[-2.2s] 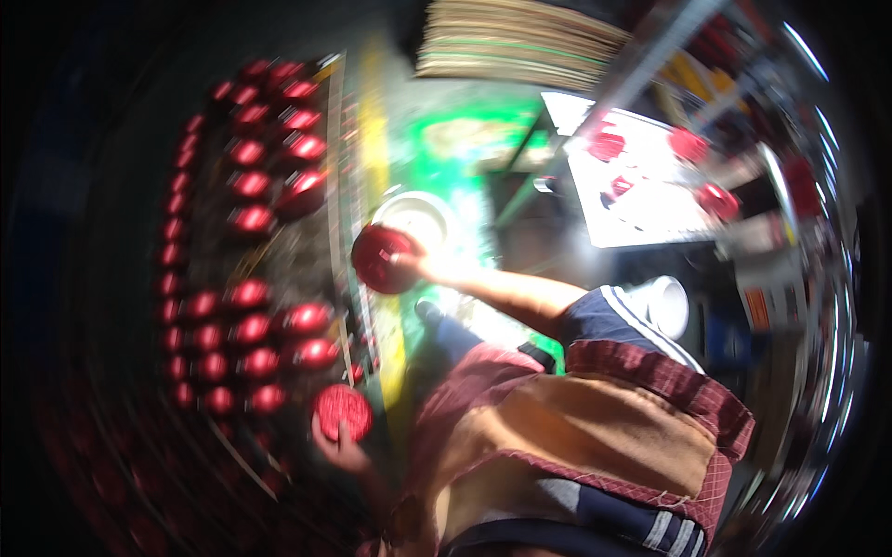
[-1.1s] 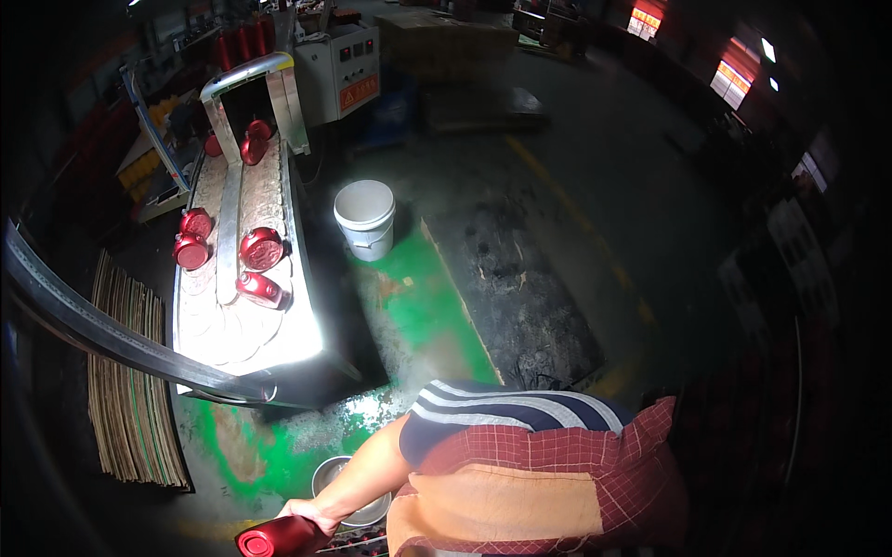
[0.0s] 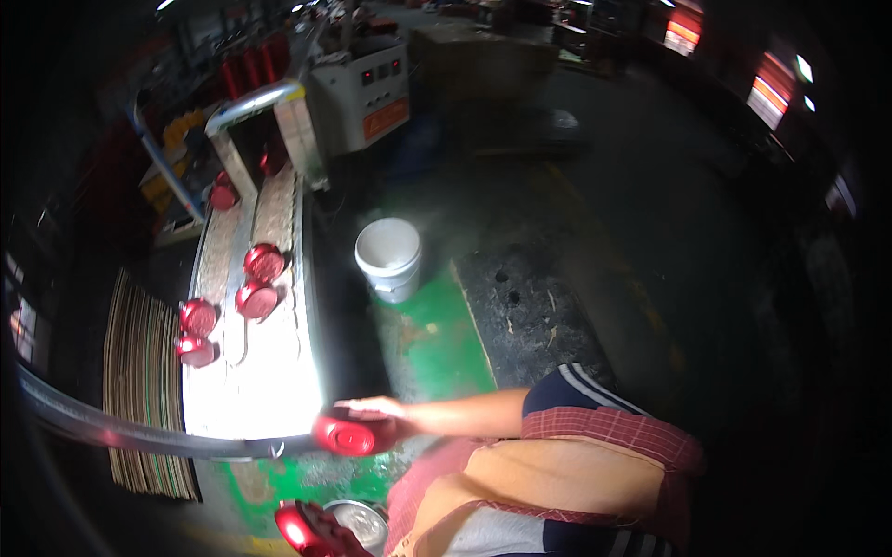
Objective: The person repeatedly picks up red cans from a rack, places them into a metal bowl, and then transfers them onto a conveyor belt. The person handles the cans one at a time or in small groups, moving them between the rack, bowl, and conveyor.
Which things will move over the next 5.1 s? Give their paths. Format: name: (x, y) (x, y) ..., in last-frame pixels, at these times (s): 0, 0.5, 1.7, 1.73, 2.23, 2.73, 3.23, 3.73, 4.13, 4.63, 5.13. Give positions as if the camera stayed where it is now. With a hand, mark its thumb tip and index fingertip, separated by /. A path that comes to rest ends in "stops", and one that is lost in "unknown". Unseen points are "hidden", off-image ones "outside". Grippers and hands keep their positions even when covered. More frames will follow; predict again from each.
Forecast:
round red bottle: (355, 432) (405, 298) (237, 167) (250, 137) (250, 137) (250, 137) (250, 137) (250, 137) hidden hidden hidden
round red bottle: (318, 532) (314, 361) (245, 225) (247, 223) (253, 222) (254, 203) (258, 168) (258, 168) (258, 168) hidden hidden
round red bottle: (256, 298) (256, 298) (256, 298) (256, 298) (265, 229) (261, 182) (261, 131) (261, 131) hidden hidden hidden
left hand: (314, 476)/(319, 448) (306, 382)/(326, 367) (258, 281)/(257, 274) (255, 278)/(254, 273) (251, 261)/(252, 260) (257, 234)/(257, 231) (283, 229)/(285, 225) (308, 266)/(308, 268) (328, 354)/(326, 357) (392, 555)/outside outside
right hand: (352, 403)/(339, 411) (435, 305)/(415, 314) (259, 253)/(248, 245) (258, 245)/(246, 234) (266, 226)/(261, 213) (271, 207)/(274, 195) (361, 221)/(362, 219) (325, 274)/(322, 276) (337, 335)/(335, 338) (326, 506)/(319, 520) outside

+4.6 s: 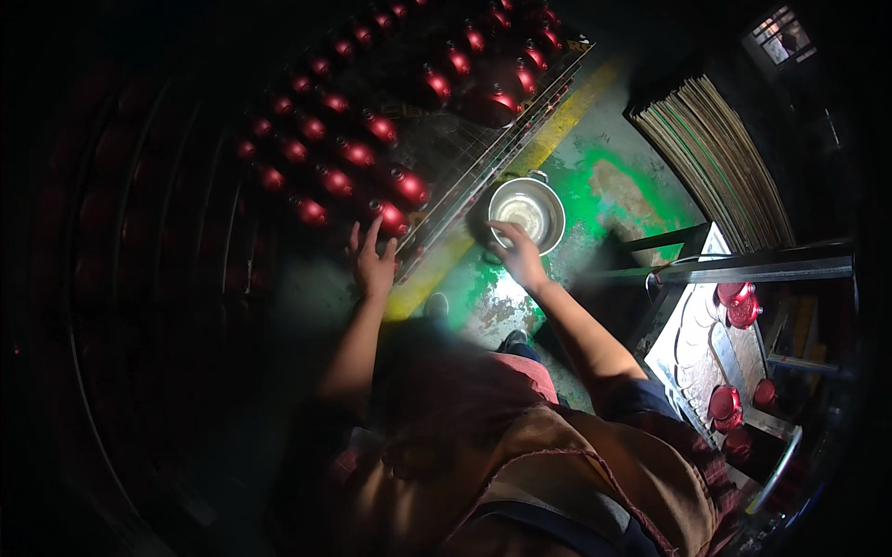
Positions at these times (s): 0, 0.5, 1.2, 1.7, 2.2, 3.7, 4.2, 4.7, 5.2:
round red bottle: (389, 219) (370, 216) (490, 183) (536, 150) (533, 138) (715, 391) (735, 406) (728, 407) (727, 407)
round red bottle: (407, 185) (399, 171) (594, 186) (625, 184) (661, 216) (725, 478) (755, 446) (763, 463) (763, 463)
round red bottle: hidden hidden hidden (674, 358) (674, 358) (674, 358) (674, 358) (707, 389) (729, 414)
left hand: (394, 241)/(378, 217) (390, 231)/(373, 216) (479, 183)/(507, 176) (522, 144)/(551, 143) (518, 132)/(550, 141) (718, 375)/(712, 375) (720, 403)/(731, 400) stops
right hand: (494, 249)/(490, 226) (401, 200)/(389, 176) (600, 199)/(578, 186) (614, 199)/(610, 179) (648, 233)/(637, 212) (718, 486)/(718, 494) (734, 419)/(743, 418) (723, 408)/(734, 413) (727, 415)/(732, 423)

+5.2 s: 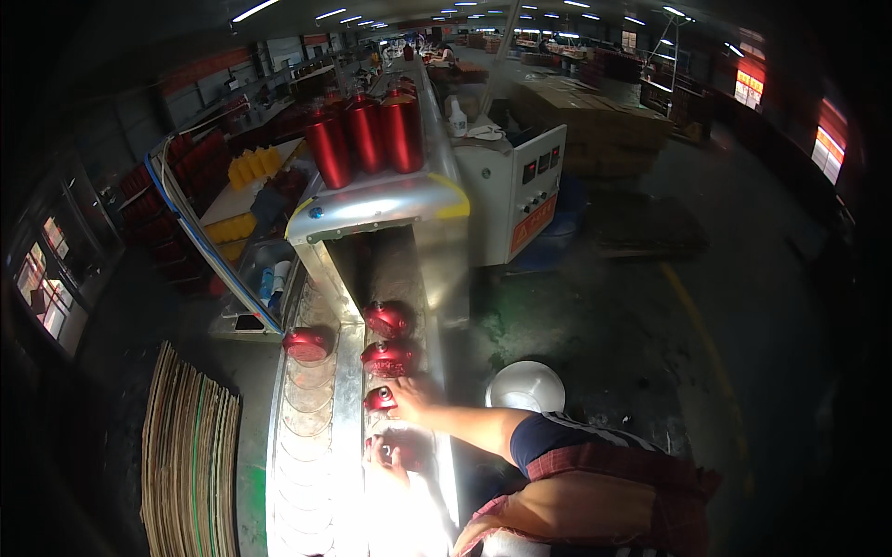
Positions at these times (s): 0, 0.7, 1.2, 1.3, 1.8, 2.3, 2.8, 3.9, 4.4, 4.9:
round red bottle: (389, 453) (418, 404) (418, 404) (418, 404) (418, 404) hidden hidden hidden hidden hidden
round red bottle: (383, 400) (419, 365) (419, 365) (419, 365) hidden hidden hidden hidden hidden hidden
left hand: (399, 450)/(380, 438) (470, 533)/(468, 527) outside outside outside unknown
right hand: (390, 415)/(389, 382) (512, 476)/(508, 465) outside outside outside unknown

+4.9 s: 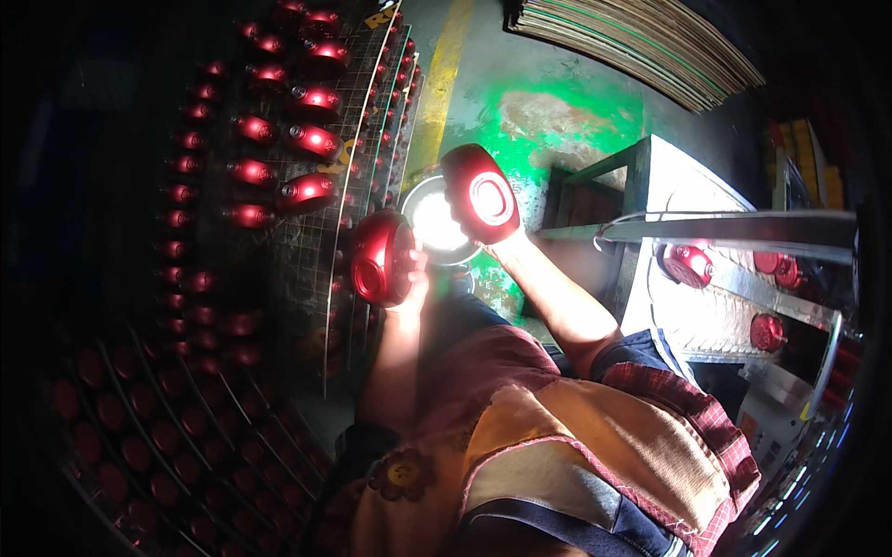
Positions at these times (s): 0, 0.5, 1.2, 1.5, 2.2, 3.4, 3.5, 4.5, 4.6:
round red bottle: (382, 258) (414, 315) (661, 294) (678, 260) (738, 300) stops
round red bottle: (481, 194) (556, 241) (689, 296) (699, 267) (747, 303) stops
round red bottle: hidden hidden hidden hidden hidden (736, 199) (731, 200) (747, 298) (747, 299)
round red bottle: hidden hidden hidden (729, 292) (729, 292) (729, 292) (729, 292) (760, 298) (760, 297)
left hand: (361, 260)/(396, 224) (413, 350)/(454, 312) (709, 338)/(724, 313) (711, 316)/(731, 303) (696, 362)/(697, 360) (741, 207)/(736, 177) (735, 207)/(731, 183) (744, 302)/(750, 289) (744, 304)/(750, 292)
right hand: (487, 176)/(462, 171) (605, 285)/(583, 279) (736, 346)/(746, 340) (730, 306)/(741, 298) (690, 379)/(692, 374) (698, 385)/(697, 381) (693, 383)/(692, 378) (754, 291)/(756, 294) (753, 290)/(756, 294)

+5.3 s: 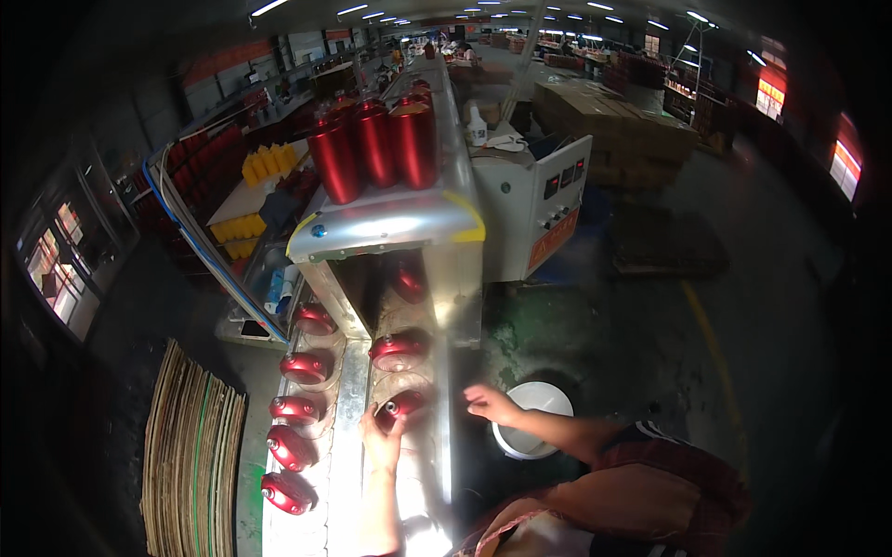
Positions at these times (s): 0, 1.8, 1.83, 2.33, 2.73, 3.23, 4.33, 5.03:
left hand: (405, 422)/(375, 407) outside outside unknown
right hand: (466, 410)/(463, 393) outside outside unknown

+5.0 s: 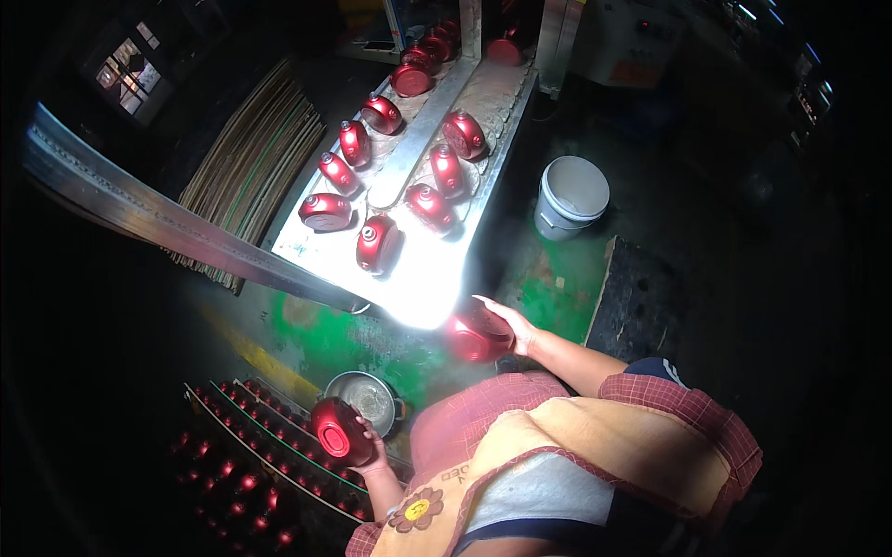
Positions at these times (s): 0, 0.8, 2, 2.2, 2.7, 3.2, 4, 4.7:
round red bottle: (341, 430) (450, 113) (492, 48) (495, 43) hidden hidden hidden hidden
round red bottle: (478, 331) (539, 68) (511, 25) (511, 25) hidden hidden hidden hidden
left hand: (329, 443)/(339, 410) (423, 110)/(417, 111) (502, 55)/(490, 47) (505, 51)/(498, 43) (530, 73)/(532, 76) (513, 132)/(511, 134) (501, 484)/(491, 491) outside
right hand: (486, 303)/(464, 302) (544, 73)/(546, 60) (523, 74)/(521, 64) (544, 111)/(540, 107) (549, 98)/(545, 97) (520, 119)/(513, 120) (460, 338)/(455, 344) outside

